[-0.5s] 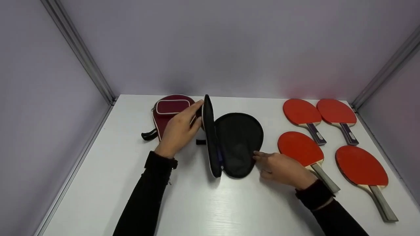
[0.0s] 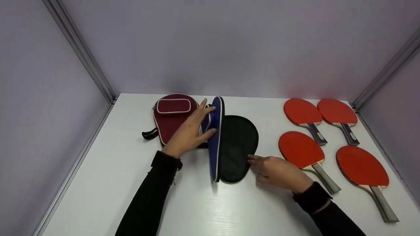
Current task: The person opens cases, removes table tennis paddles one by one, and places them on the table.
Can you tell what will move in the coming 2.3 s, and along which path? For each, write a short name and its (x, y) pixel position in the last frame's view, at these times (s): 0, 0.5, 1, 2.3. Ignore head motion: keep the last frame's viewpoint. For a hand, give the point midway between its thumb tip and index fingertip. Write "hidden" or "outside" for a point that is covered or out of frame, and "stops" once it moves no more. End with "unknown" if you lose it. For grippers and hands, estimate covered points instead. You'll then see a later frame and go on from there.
left hand: (215, 117) (225, 123) (235, 126) (231, 134)
right hand: (253, 167) (251, 168) (252, 167) (232, 172)

